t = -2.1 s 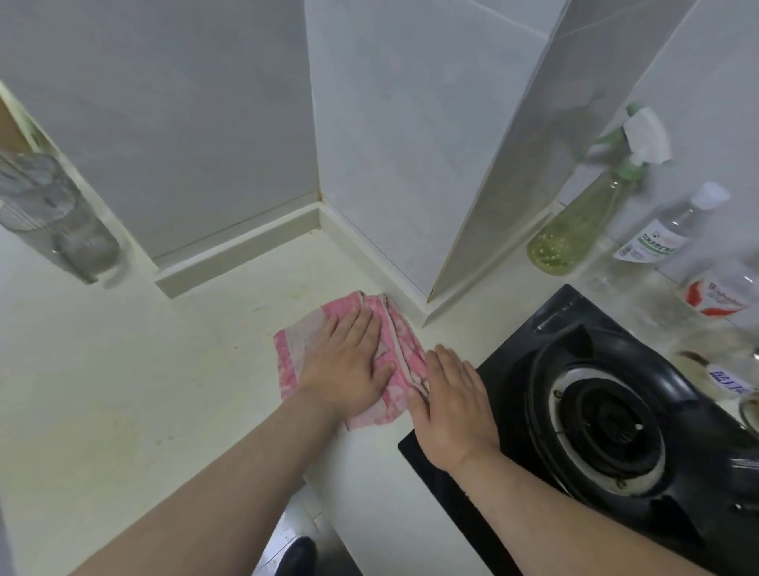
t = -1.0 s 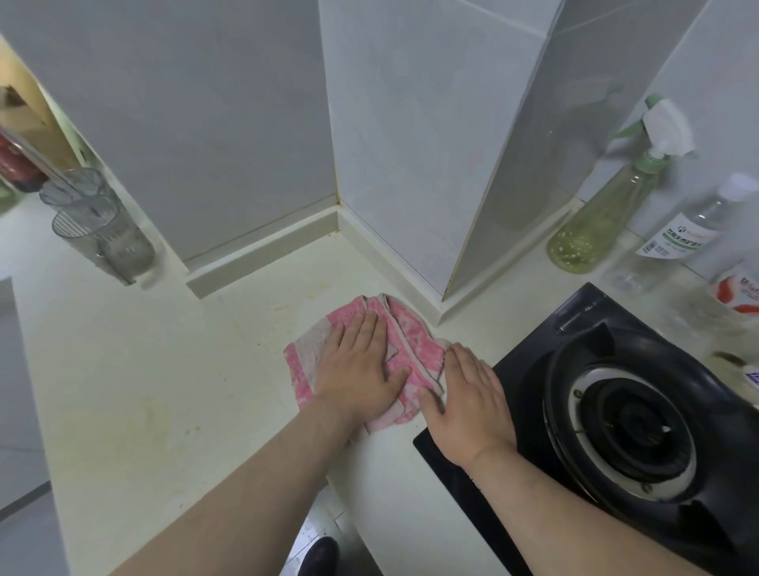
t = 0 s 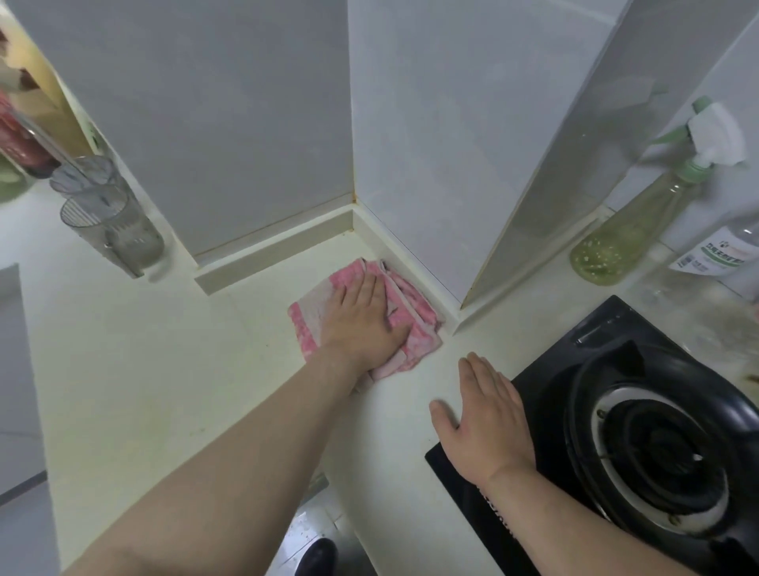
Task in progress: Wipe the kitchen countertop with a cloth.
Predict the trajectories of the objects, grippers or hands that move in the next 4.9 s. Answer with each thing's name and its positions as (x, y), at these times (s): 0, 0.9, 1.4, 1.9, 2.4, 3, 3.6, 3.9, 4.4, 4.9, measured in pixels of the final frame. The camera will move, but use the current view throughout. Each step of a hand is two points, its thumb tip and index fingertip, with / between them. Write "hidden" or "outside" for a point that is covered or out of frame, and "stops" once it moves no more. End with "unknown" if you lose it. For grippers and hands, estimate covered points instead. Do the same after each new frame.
pink and white cloth: (366, 318) (342, 275) (300, 317) (303, 296) (291, 362) (337, 461) (334, 453) (327, 460) (300, 434) (276, 372)
left hand: (408, 314)/(380, 272) (379, 272)/(355, 232) (333, 315)/(307, 268) (336, 292)/(314, 250) (329, 358)/(305, 305) (387, 462)/(359, 387) (371, 450)/(346, 381) (79, 543)/(84, 504) outside/(71, 510) outside/(67, 488)
right hand: (439, 399)/(462, 352) (439, 397)/(463, 349) (434, 394)/(462, 349) (435, 396)/(462, 351) (423, 417)/(439, 362) (427, 404)/(440, 357) (424, 403)/(436, 357) (285, 447)/(297, 383) (240, 437)/(288, 363) (220, 381)/(247, 312)

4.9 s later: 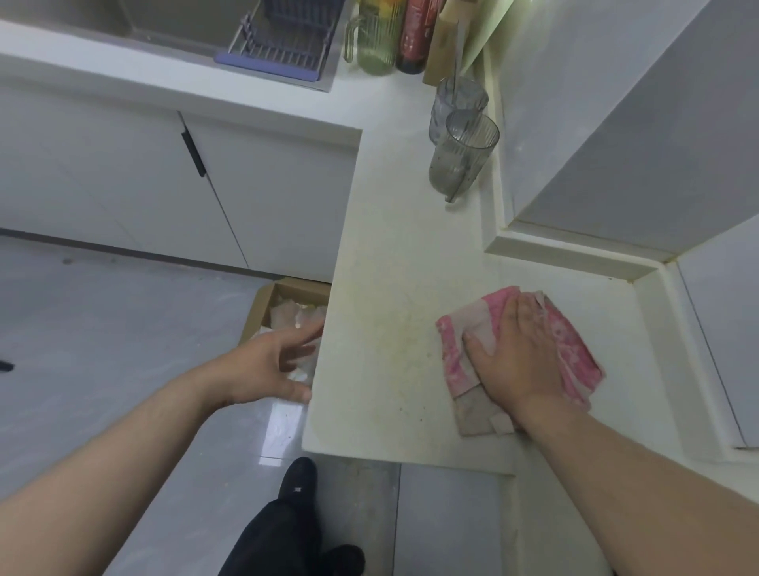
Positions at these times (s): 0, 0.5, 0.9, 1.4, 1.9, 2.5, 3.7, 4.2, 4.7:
pink and white cloth: (515, 360) (515, 358) (514, 316) (484, 386) (484, 324) (477, 352) (478, 358) (476, 439) (481, 366)
left hand: (317, 396)/(336, 324) (340, 283)/(360, 276) (340, 284)/(363, 267) (331, 311)/(339, 272) (329, 361)/(351, 253) (329, 358)/(354, 249) (322, 359)/(355, 258) stops
right hand: (468, 331)/(519, 293) (474, 333)/(517, 293) (472, 296)/(505, 254) (448, 359)/(471, 312) (445, 303)/(465, 263) (434, 337)/(440, 303) (428, 344)/(477, 303) (418, 445)/(471, 392) (434, 348)/(474, 306)

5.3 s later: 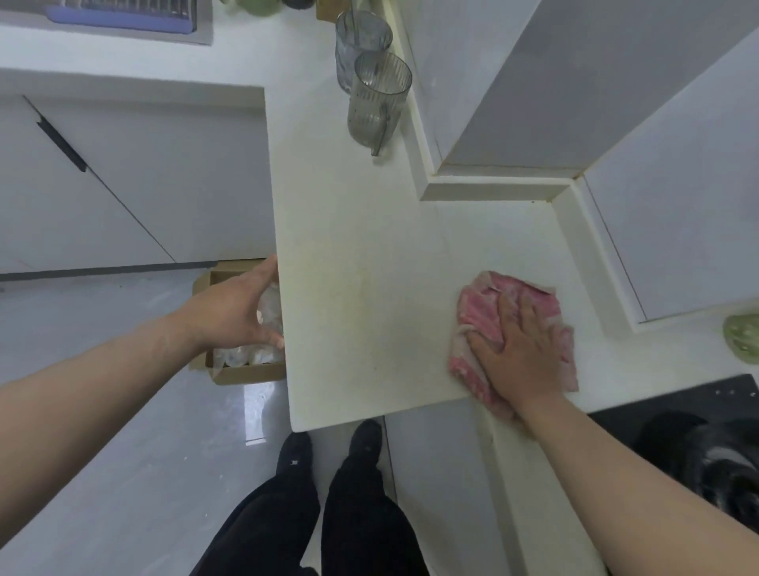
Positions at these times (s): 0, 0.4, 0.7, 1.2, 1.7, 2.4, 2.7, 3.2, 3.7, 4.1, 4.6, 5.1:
pink and white cloth: (511, 341) (476, 376) (404, 377) (402, 296) (391, 304) (378, 258) (366, 227) (358, 285) (348, 223) (320, 185) (321, 217) (338, 285)
left hand: (295, 348)/(300, 250) (294, 349)/(301, 247) (295, 347)/(296, 242) (287, 346)/(294, 246) (287, 348)/(289, 241) (292, 344)/(288, 241) (294, 341)/(289, 243) (293, 345)/(291, 245) (291, 346)/(285, 244) (290, 341)/(279, 246) (293, 339)/(281, 252) (291, 366)/(279, 302)
right hand: (470, 331)/(506, 291) (428, 370)/(465, 318) (350, 389)/(385, 341) (355, 289)/(381, 241) (343, 304)/(367, 251) (332, 255)/(355, 213) (319, 224)/(345, 185) (311, 290)/(328, 236) (300, 220)/(321, 178) (274, 178)/(298, 146) (272, 221)/(294, 178) (287, 293)/(307, 239)

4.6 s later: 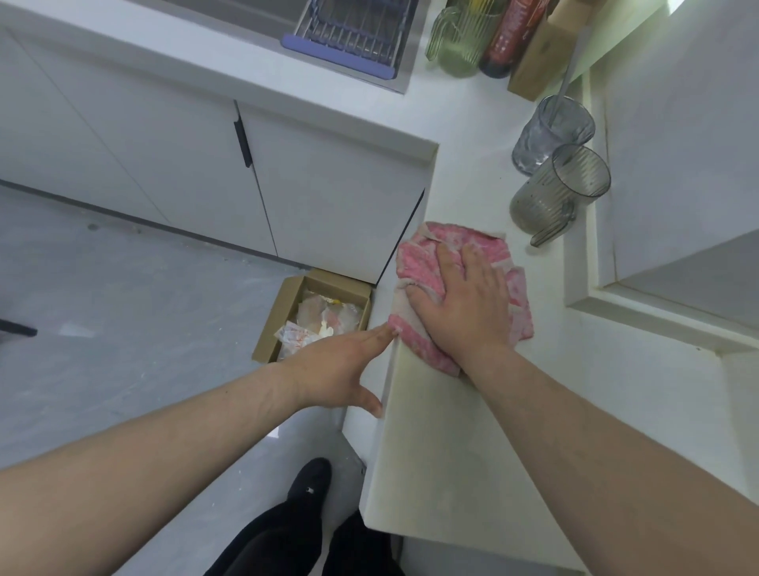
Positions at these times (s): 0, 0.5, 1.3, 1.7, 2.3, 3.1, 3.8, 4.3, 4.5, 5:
pink and white cloth: (460, 295) (459, 378) (441, 495) (537, 531) (465, 450) (502, 343) (572, 538) (454, 508) (457, 508) outside
left hand: (389, 412)/(406, 315) (377, 440)/(388, 366) (371, 463)/(393, 410) (373, 463)/(397, 404) (380, 468)/(387, 386) (392, 410)/(430, 325) (384, 413)/(414, 347) (354, 450)/(355, 376) (365, 500)/(390, 400) (367, 504)/(398, 404)
right hand: (412, 283)/(443, 244) (406, 368)/(440, 314) (373, 500)/(428, 418) (473, 534)/(512, 450) (403, 433)/(449, 366) (455, 326)/(488, 284) (515, 526)/(549, 451) (385, 514)/(437, 433) (388, 518)/(438, 435) (564, 567)/(621, 510)

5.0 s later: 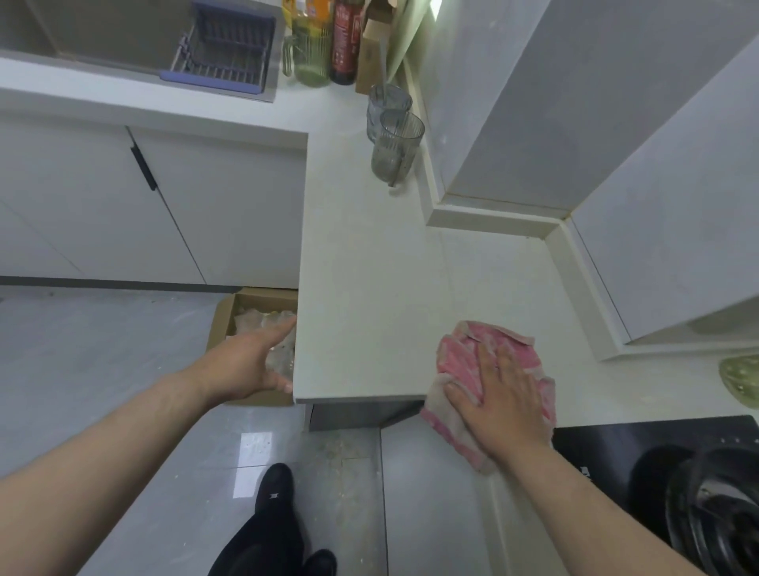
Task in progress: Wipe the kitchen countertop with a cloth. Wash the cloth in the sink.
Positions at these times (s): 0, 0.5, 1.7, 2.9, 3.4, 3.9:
pink and white cloth: (489, 390) (394, 363) (345, 212) (340, 361) (193, 365) outside
left hand: (297, 389)/(305, 308) (297, 388)/(308, 308) (303, 309)/(304, 242) (260, 370)/(263, 317) (129, 424)/(173, 428) outside
right hand: (448, 381)/(483, 338) (343, 380)/(371, 320) (304, 199)/(331, 175) (299, 361)/(316, 320) unknown

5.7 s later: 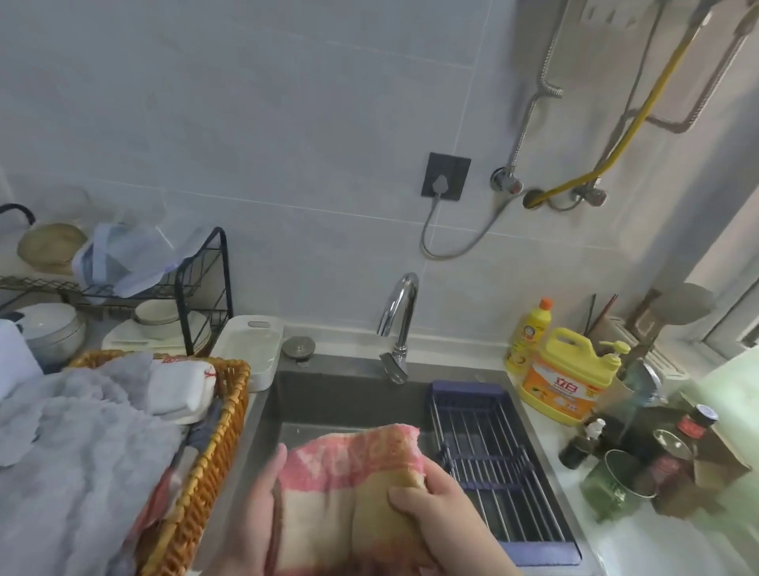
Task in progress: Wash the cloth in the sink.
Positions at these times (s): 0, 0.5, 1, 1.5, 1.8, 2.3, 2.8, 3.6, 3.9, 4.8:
pink and white cloth: (352, 501) (340, 422) (333, 400) (337, 388) (337, 389) (330, 388) (350, 381) (347, 381) (348, 386) (349, 378)
chrome faucet handle: (393, 368) (393, 368) (378, 362) (386, 359) (386, 359) (397, 358) (409, 357) stops
left hand: (321, 434)/(351, 492) (335, 419)/(354, 415) (327, 388)/(331, 386) (333, 377)/(339, 377) (331, 378)/(336, 377) (326, 378)/(335, 375) (343, 372)/(351, 370) (340, 374)/(346, 371) (344, 374)/(349, 373) (342, 371)/(341, 367)
right hand: (390, 502)/(375, 474) (417, 403)/(411, 411) (391, 364)/(384, 349) (394, 364)/(388, 350) (392, 365)/(387, 350) (391, 355)/(378, 356) (420, 356)/(414, 355) (425, 365)/(422, 360) (383, 374)/(355, 389) (371, 368)/(366, 365)

